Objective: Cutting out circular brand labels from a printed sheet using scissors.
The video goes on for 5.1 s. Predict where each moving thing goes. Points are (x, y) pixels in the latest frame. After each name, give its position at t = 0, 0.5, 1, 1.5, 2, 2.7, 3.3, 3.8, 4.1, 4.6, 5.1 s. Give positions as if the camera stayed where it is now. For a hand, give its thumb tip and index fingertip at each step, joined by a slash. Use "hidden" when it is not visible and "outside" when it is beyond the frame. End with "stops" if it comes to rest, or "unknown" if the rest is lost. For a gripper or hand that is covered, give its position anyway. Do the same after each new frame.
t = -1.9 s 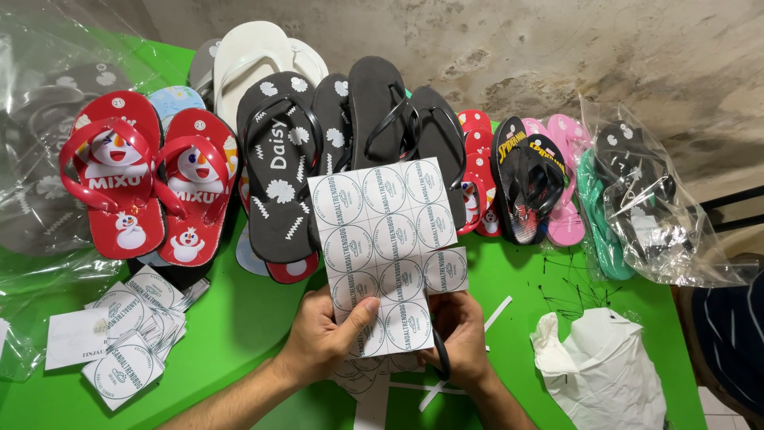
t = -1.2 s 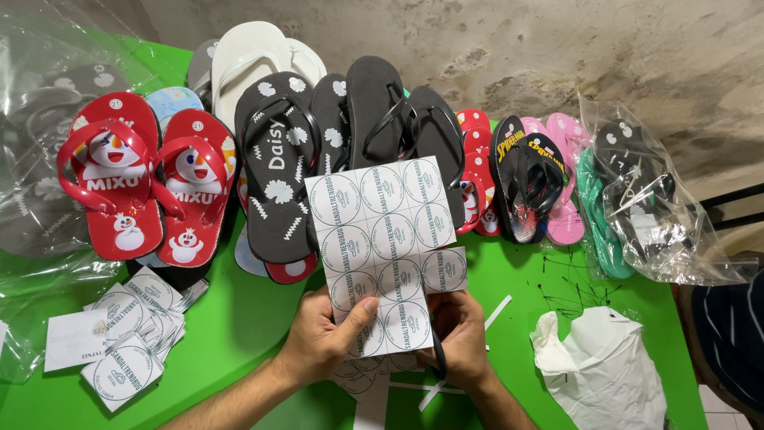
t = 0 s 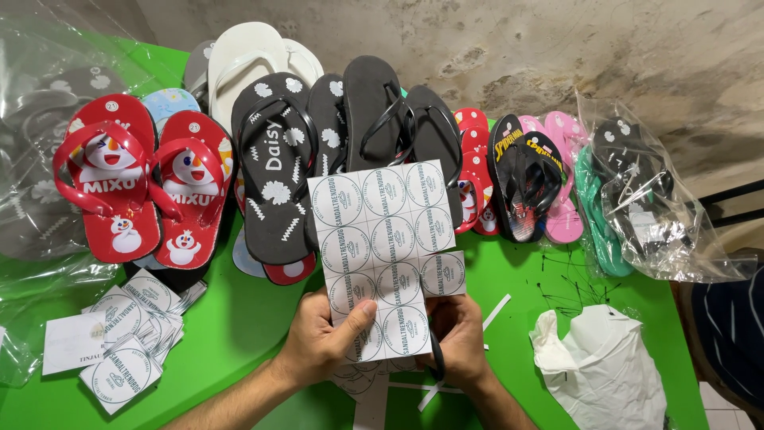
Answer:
single square label with round logo: (444, 274) (445, 276) (447, 281) (448, 282) (448, 283) stops
left hand: (370, 307)/(360, 331) (374, 311)/(359, 336) (377, 314)/(385, 314) (376, 313)/(377, 321) (376, 313)/(386, 305) (378, 314)/(389, 307) (378, 314)/(384, 319) (379, 315)/(380, 324) (379, 315)/(380, 328) (382, 316)/(386, 326) (381, 316)/(392, 314)
right hand: (401, 343)/(422, 313) (400, 355)/(414, 303) (400, 340)/(411, 284) (398, 343)/(412, 284) (399, 342)/(414, 291) (402, 336)/(410, 288) stops

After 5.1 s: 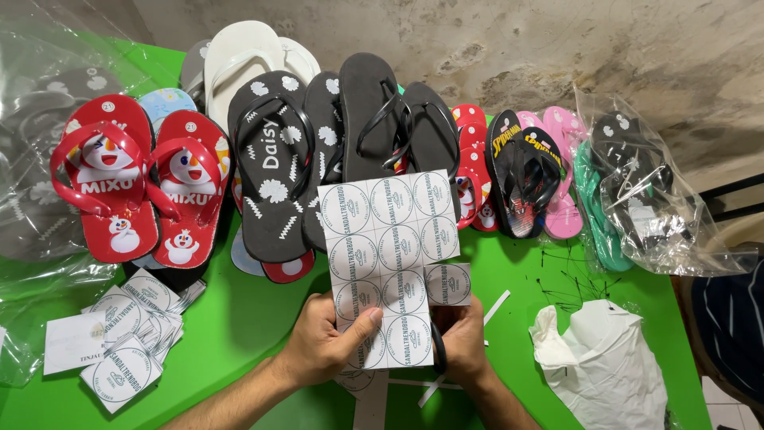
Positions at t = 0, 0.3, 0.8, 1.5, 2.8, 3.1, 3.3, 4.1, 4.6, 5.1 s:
printed sheet of circular labels: (388, 268) (388, 266) (387, 266) (382, 265) (355, 258) (370, 272) (376, 272) (392, 295) (388, 301) (391, 302)
black-handled scissors: (438, 344) (438, 344) (438, 344) (438, 340) (454, 309) (444, 314) (448, 312) (444, 353) stops
single square label with round logo: (449, 284) (448, 284) (447, 286) (443, 290) (409, 360) hidden hidden hidden hidden hidden
left hand: (379, 313)/(389, 310) (378, 313)/(386, 319) (378, 313)/(391, 305) (374, 311)/(383, 307) (355, 314)/(366, 299) (364, 332)/(378, 310) (360, 334)/(369, 324) (379, 324)/(394, 308) (367, 299)/(359, 325) (370, 303)/(381, 297)
right hand: (397, 339)/(408, 281) (394, 336)/(406, 282) (396, 334)/(405, 285) (406, 330)/(411, 287) (425, 319)/(426, 285) (434, 325)/(407, 287) (438, 317)/(409, 282) (399, 342)/(402, 309) (398, 341)/(406, 314) (403, 340)/(408, 305)

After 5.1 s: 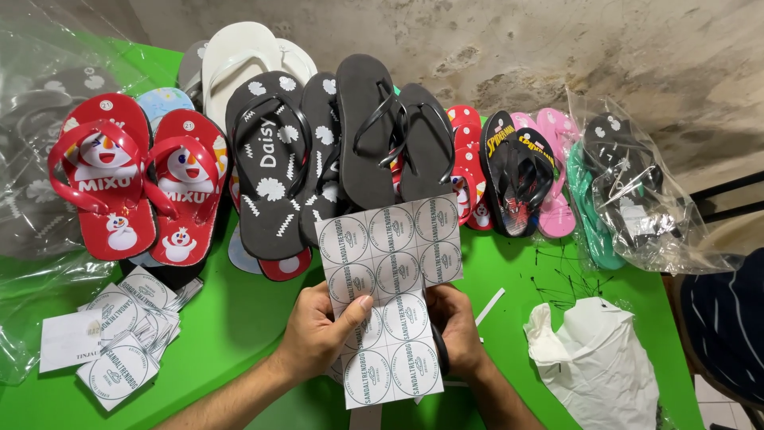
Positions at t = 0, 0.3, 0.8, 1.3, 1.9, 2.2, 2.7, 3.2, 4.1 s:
left hand: (368, 299)/(378, 294) (367, 299)/(378, 294) (369, 299)/(349, 328) (369, 296)/(380, 297) (372, 300)/(374, 318) (373, 301)/(377, 312) (374, 303)/(374, 317) (372, 302)/(374, 320) (375, 303)/(360, 329)

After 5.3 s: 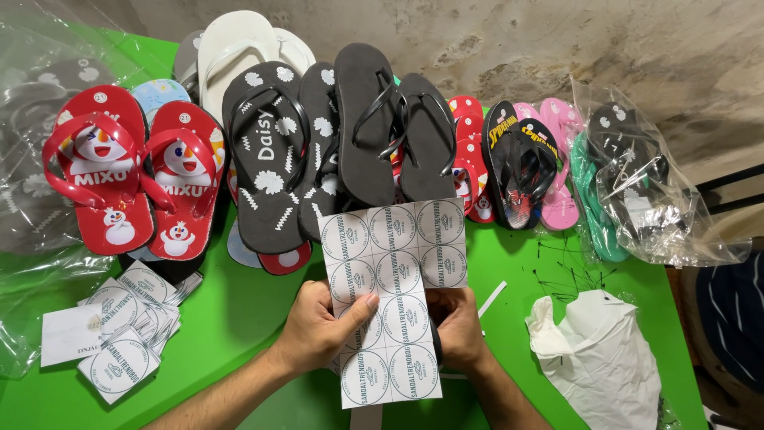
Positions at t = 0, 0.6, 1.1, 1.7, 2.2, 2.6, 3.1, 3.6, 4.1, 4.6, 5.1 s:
left hand: (376, 299)/(353, 327) (378, 303)/(351, 330) (377, 301)/(366, 324) (378, 304)/(373, 322) (378, 305)/(385, 308) (378, 303)/(383, 313) (378, 304)/(370, 324) (379, 305)/(380, 317) stops
right hand: (390, 335)/(393, 298) (393, 333)/(398, 299) (394, 333)/(403, 290) (396, 334)/(402, 290) (396, 330)/(405, 289) (399, 330)/(411, 289) (396, 332)/(405, 283) (398, 331)/(409, 282) (399, 332)/(409, 281) (398, 333)/(409, 281) (395, 330)/(403, 283)

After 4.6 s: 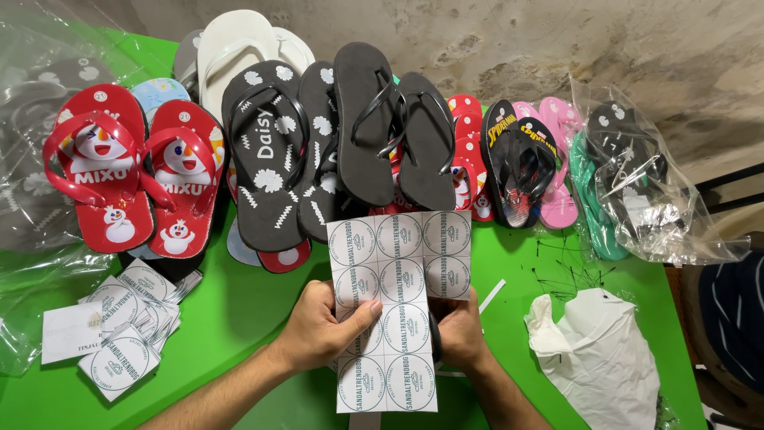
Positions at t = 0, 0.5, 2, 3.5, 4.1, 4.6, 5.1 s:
printed sheet of circular labels: (389, 309) (391, 310) (392, 308) (423, 299) (375, 318) (375, 345) (360, 344)
black-handled scissors: (436, 336) (436, 334) (435, 331) hidden (435, 323) (436, 269) (457, 299)
left hand: (378, 305)/(384, 311) (379, 306)/(381, 316) (379, 306)/(382, 313) (387, 335)/(393, 337) (313, 329)/(370, 298) (294, 336)/(375, 309) (314, 258)/(375, 300)
right hand: (397, 331)/(408, 279) (394, 328)/(402, 281) (391, 328)/(396, 286) (421, 330)/(407, 287) (418, 347)/(399, 291) (416, 285)/(413, 276) (427, 311)/(435, 275)

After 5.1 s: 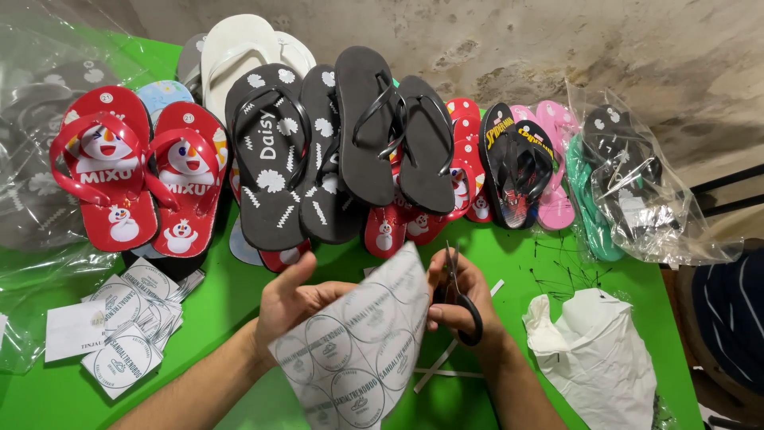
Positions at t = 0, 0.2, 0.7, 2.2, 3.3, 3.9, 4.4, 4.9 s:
printed sheet of circular labels: (361, 343) (358, 310) (377, 227) (340, 240) (316, 238) (316, 244) stops
black-handled scissors: (456, 299) (469, 286) (475, 277) (458, 281) (409, 332) (403, 326) stops
left hand: (315, 258)/(375, 300) (305, 260)/(357, 304) (361, 298)/(372, 288) (368, 282)/(376, 303) (372, 281)/(373, 315) (377, 285)/(375, 314) (379, 287)/(375, 320) (379, 287)/(375, 322)
right hand: (427, 310)/(434, 275) (441, 291)/(457, 264) (450, 269)/(474, 252) (437, 273)/(440, 244) (386, 349)/(392, 307) (382, 346)/(400, 310) (383, 345)/(401, 307) (380, 343)/(386, 295)

